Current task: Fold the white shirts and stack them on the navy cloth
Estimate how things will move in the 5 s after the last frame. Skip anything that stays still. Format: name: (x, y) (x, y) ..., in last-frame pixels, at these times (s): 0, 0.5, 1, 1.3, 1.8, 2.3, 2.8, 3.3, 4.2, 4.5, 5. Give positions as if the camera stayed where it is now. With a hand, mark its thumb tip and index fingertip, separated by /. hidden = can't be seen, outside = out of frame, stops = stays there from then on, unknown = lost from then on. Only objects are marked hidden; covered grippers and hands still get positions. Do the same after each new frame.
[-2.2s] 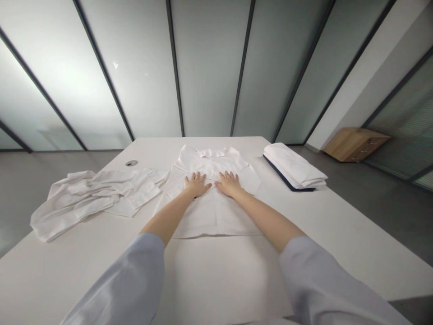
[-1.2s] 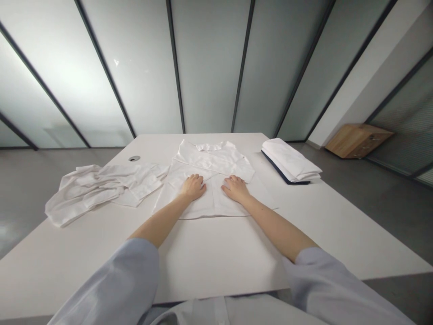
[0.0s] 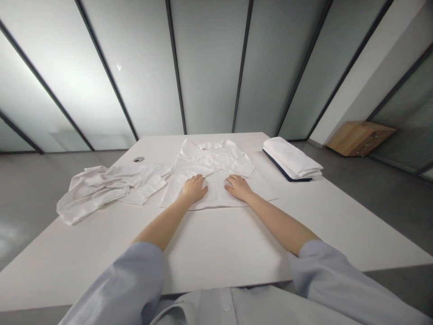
white shirt: (215, 173) (216, 172) (215, 171) (215, 171) (215, 169) (214, 168) (215, 170) (218, 169) (217, 196) (216, 184) (217, 200)
left hand: (207, 187)/(206, 181) (218, 208)/(217, 188) (218, 205)/(219, 198) (214, 198)/(217, 196) (201, 185)/(204, 184) (186, 177)/(189, 174) (188, 177)/(189, 176) (189, 156)/(188, 156) unknown
right hand: (226, 186)/(225, 181) (223, 189)/(221, 189) (224, 189)/(222, 188) (223, 183)/(223, 189) (231, 186)/(225, 183) (243, 176)/(238, 171) (243, 176)/(241, 176) (253, 161)/(251, 162) (254, 177)/(249, 180) (240, 164)/(237, 164) (247, 178)/(246, 179)

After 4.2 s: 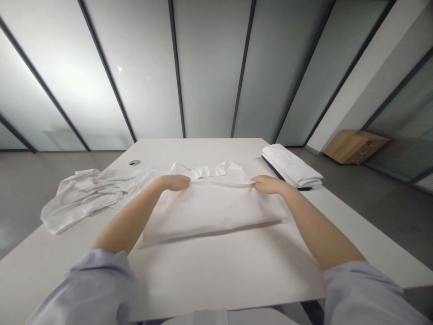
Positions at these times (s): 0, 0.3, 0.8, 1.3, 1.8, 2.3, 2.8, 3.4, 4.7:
white shirt: (215, 203) (214, 190) (215, 207) (214, 198) (215, 194) (215, 195) (214, 191) (213, 188) (213, 174)
right hand: (254, 184)/(248, 187) (239, 170)/(236, 170) (246, 185)/(245, 186) (241, 176)/(236, 175) (237, 170)/(240, 172) (249, 165)/(248, 162) (220, 197)/(220, 189) (225, 194)/(224, 186) (211, 182)/(210, 179)

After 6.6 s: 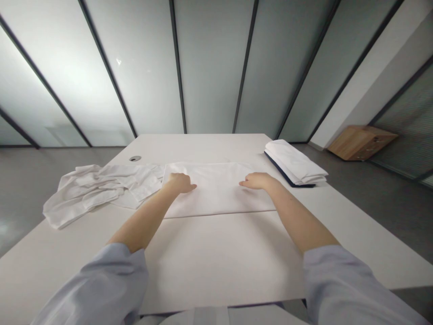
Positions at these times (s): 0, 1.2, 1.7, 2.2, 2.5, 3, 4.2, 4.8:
white shirt: (216, 188) (215, 191) (211, 180) (212, 191) (210, 191) (212, 191) stops
left hand: (196, 187)/(188, 185) (202, 195)/(203, 180) (209, 181)/(197, 173) (206, 185)/(196, 186) (188, 174)/(183, 172) (192, 178)/(190, 176) (188, 177)/(190, 170) (189, 181)/(191, 172)
right hand: (239, 185)/(245, 185) (237, 173)/(241, 167) (225, 174)/(225, 171) (228, 180)/(231, 174) (231, 177)/(238, 177) (235, 175)/(235, 174) (236, 179)/(232, 171) (236, 182)/(231, 172)

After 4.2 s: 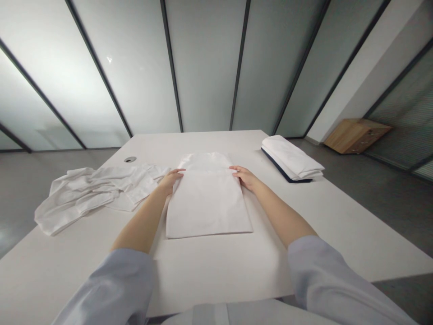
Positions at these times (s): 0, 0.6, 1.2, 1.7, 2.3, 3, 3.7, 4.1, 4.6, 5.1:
white shirt: (208, 192) (209, 193) (208, 190) (211, 175) (207, 168) (207, 171) (209, 172) (208, 173) (207, 177) (209, 178)
left hand: (184, 176)/(186, 169) (185, 180)/(187, 171) (185, 175)/(185, 172) (182, 150)/(180, 150) (184, 183)/(188, 176) (185, 181)/(184, 179) (183, 185)/(187, 174) (182, 175)/(181, 179) (179, 174)/(179, 179) (192, 181)/(191, 172)
right hand: (232, 176)/(229, 169) (233, 179)/(228, 169) (233, 171)/(230, 168) (238, 143)/(236, 141) (235, 178)/(226, 173) (230, 185)/(227, 176) (233, 182)/(229, 176) (233, 174)/(231, 172) (231, 174)/(233, 169) (228, 176)/(224, 173)

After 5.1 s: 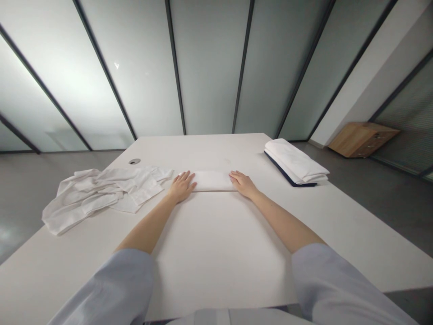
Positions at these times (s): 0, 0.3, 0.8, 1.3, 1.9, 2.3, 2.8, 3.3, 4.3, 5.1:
white shirt: (212, 181) (212, 181) (212, 181) (207, 180) (214, 184) (237, 175) (269, 164) (292, 147) (298, 154) (298, 154)
left hand: (195, 184)/(194, 175) (200, 190)/(194, 174) (196, 184)/(194, 175) (186, 177)/(182, 170) (181, 175)/(182, 174) (181, 176)/(182, 176) (186, 181)/(185, 178) (185, 182)/(184, 178) (190, 187)/(190, 183) (169, 180)/(161, 171)
right hand: (231, 179)/(227, 175) (228, 180)/(226, 176) (228, 181)/(229, 174) (220, 176)/(217, 172) (219, 185)/(220, 181) (242, 178)/(244, 175) (269, 159)/(277, 159) (297, 149)/(306, 148) (229, 183)/(228, 179) (230, 184)/(228, 180)

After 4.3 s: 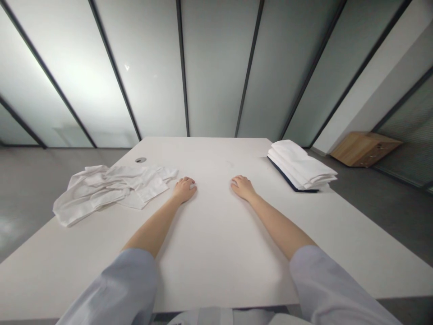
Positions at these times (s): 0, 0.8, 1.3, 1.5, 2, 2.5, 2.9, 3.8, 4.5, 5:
white shirt: (112, 189) (112, 188) (153, 177) (196, 174) (206, 167) (216, 175) (219, 175) (218, 178) (217, 177) (217, 171)
left hand: (194, 187)/(194, 183) (174, 179)/(167, 171) (193, 186)/(188, 181) (212, 194)/(211, 193) (197, 187)/(191, 182) (213, 193)/(211, 191) (209, 195)/(200, 176) (194, 182)/(186, 182) (199, 191)/(199, 183) (196, 185)/(187, 180)
right hand: (232, 185)/(231, 182) (233, 186)/(231, 182) (232, 185)/(231, 182) (236, 178)/(234, 176) (226, 190)/(224, 184) (224, 188)/(221, 182) (224, 189)/(223, 191) (261, 171)/(259, 167) (225, 189)/(223, 189) (261, 171)/(256, 174)

